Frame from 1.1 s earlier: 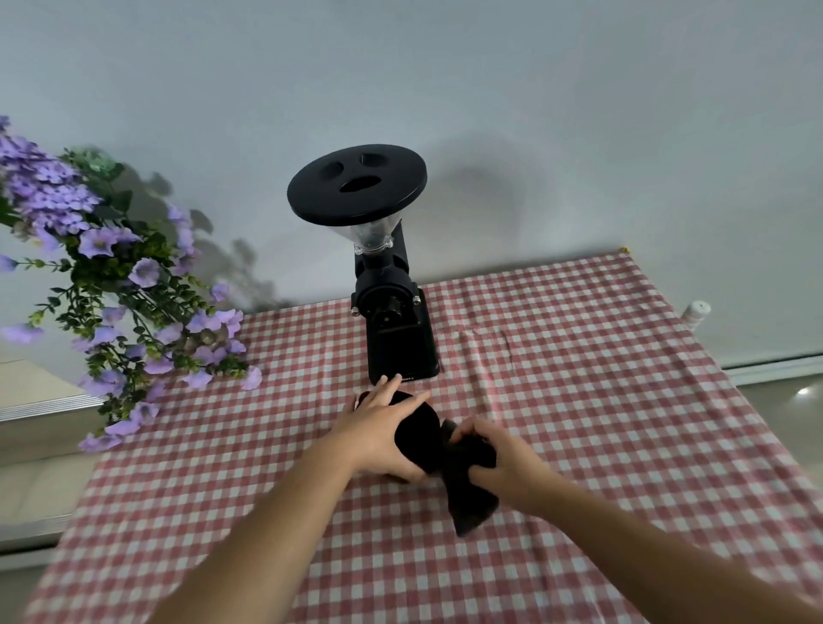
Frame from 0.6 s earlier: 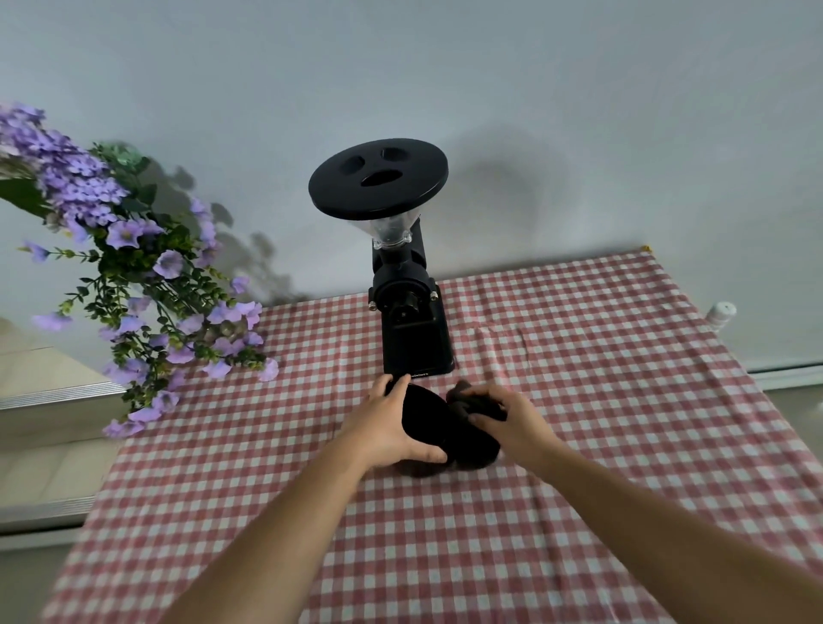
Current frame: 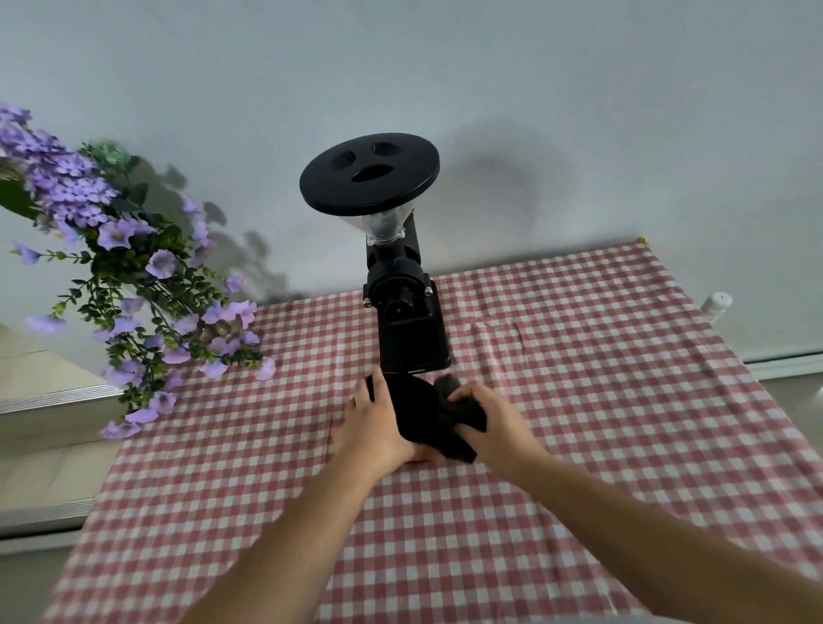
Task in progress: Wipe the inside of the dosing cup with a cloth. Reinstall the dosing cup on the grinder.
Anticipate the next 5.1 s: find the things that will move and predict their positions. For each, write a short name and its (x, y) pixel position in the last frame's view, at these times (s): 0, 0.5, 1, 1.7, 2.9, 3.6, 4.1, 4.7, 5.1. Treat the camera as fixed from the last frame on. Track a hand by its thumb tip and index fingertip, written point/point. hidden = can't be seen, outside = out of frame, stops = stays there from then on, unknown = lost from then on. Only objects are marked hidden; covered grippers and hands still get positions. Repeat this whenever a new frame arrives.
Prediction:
black dosing cup: (405, 414) (410, 414) (416, 421) (416, 420) (417, 426) (407, 427) (412, 428) (412, 431) (418, 431)
dark cloth: (460, 417) (465, 448) (460, 417) (460, 424) (486, 409) (420, 417) (435, 427) (452, 434) (514, 426)
left hand: (438, 450)/(377, 361) (457, 427)/(374, 363) (442, 456)/(409, 357) (443, 453)/(409, 359) (423, 468)/(394, 365) (427, 460)/(393, 382) (432, 461)/(394, 382) (436, 460)/(386, 385) (429, 471)/(393, 383)
right hand: (460, 424)/(449, 401) (463, 440)/(452, 421) (459, 410)/(446, 388) (462, 430)/(440, 412) (482, 383)/(464, 375) (409, 450)/(385, 426) (427, 440)/(408, 415) (448, 431)/(432, 407) (507, 416)/(484, 403)

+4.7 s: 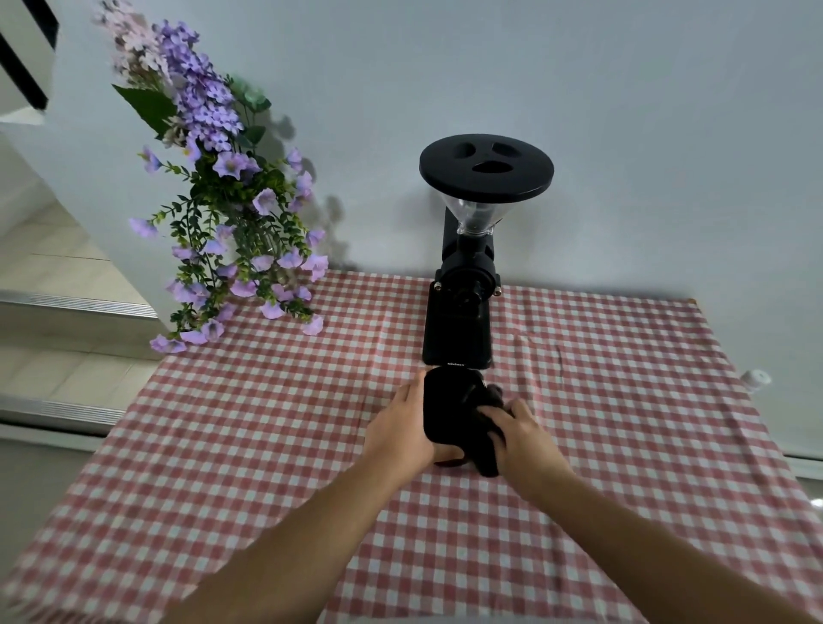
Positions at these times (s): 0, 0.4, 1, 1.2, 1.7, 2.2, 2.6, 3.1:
black dosing cup: (453, 414) (458, 417) (467, 417) (465, 417) (466, 418) (472, 409) (462, 374) (461, 376)
dark cloth: (484, 430) (546, 437) (587, 474) (598, 475) stops
left hand: (469, 447)/(438, 366) (461, 455)/(444, 367) (459, 452)/(449, 356) (458, 441)/(441, 362) (437, 429)/(424, 401) (427, 402)/(433, 386) (419, 363)/(425, 347) (419, 366)/(419, 350)
right hand: (488, 423)/(475, 398) (548, 424)/(526, 407) (575, 437)/(566, 411) (545, 407)/(533, 392) (516, 397)/(497, 381) (523, 396)/(511, 386) (509, 368)/(502, 359) (504, 373)/(501, 366)

